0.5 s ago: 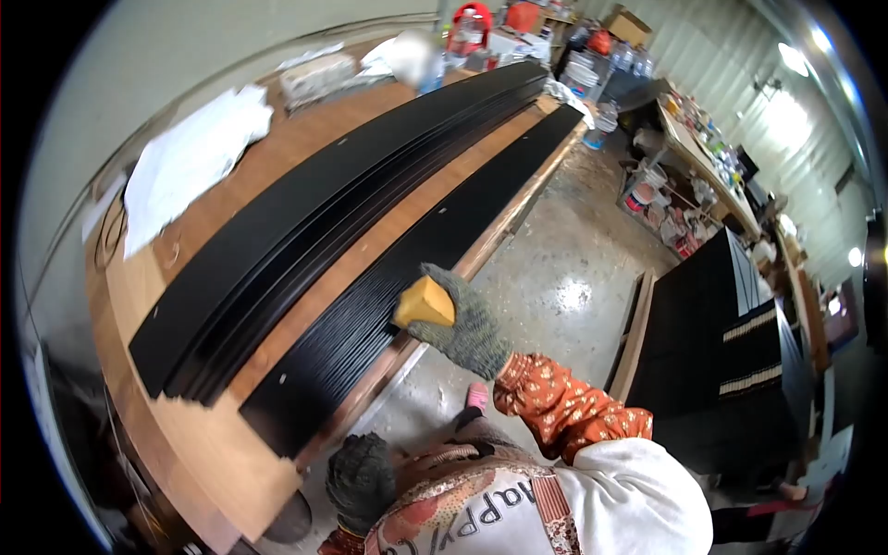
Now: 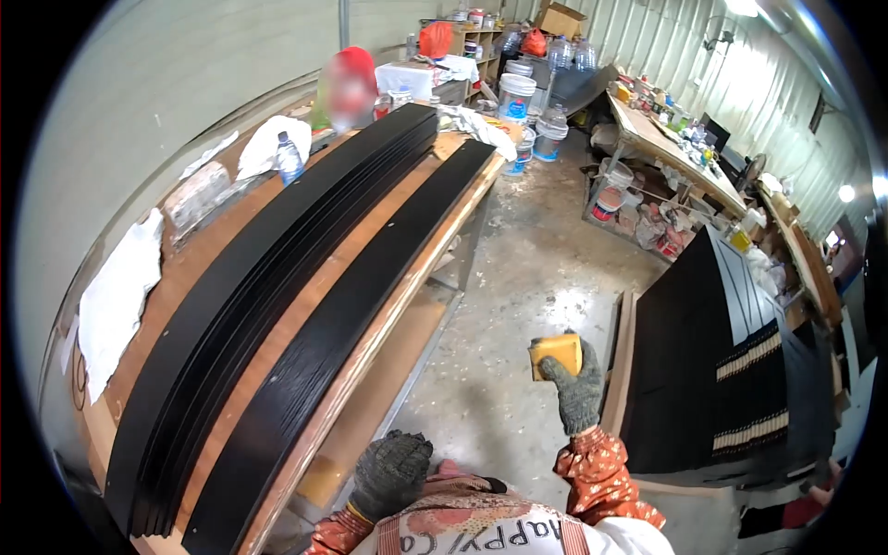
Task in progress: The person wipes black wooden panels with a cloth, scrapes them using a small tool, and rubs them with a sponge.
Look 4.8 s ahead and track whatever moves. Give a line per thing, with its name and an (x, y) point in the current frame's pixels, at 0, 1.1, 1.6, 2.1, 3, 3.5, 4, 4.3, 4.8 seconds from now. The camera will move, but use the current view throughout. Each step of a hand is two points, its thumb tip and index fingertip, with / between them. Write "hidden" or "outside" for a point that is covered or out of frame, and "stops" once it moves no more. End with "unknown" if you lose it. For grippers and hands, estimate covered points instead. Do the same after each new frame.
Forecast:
yellow scraper with black blade: (555, 355) (497, 108) (484, 104) (487, 88) (428, 108) (449, 67) (491, 41) (472, 91) (406, 156)
crumpled gray-stained white cloth: (462, 119) (462, 119) (462, 119) (462, 119) (419, 128) (425, 87) (463, 61) (457, 143) (422, 245)
left hand: (423, 469)/(426, 451) (479, 209)/(474, 200) (503, 185)/(490, 174) (496, 185)/(489, 172) (501, 211)/(492, 199) (500, 201)/(490, 190) (495, 174)/(485, 163) (496, 121)/(468, 120) (468, 196)/(447, 187)
right hand: (542, 361)/(562, 339) (503, 106)/(496, 108) (489, 102)/(484, 102) (496, 84)/(484, 90) (432, 122)/(426, 105) (452, 72)/(449, 73) (496, 46)/(474, 49) (483, 76)/(459, 90) (417, 145)/(397, 156)

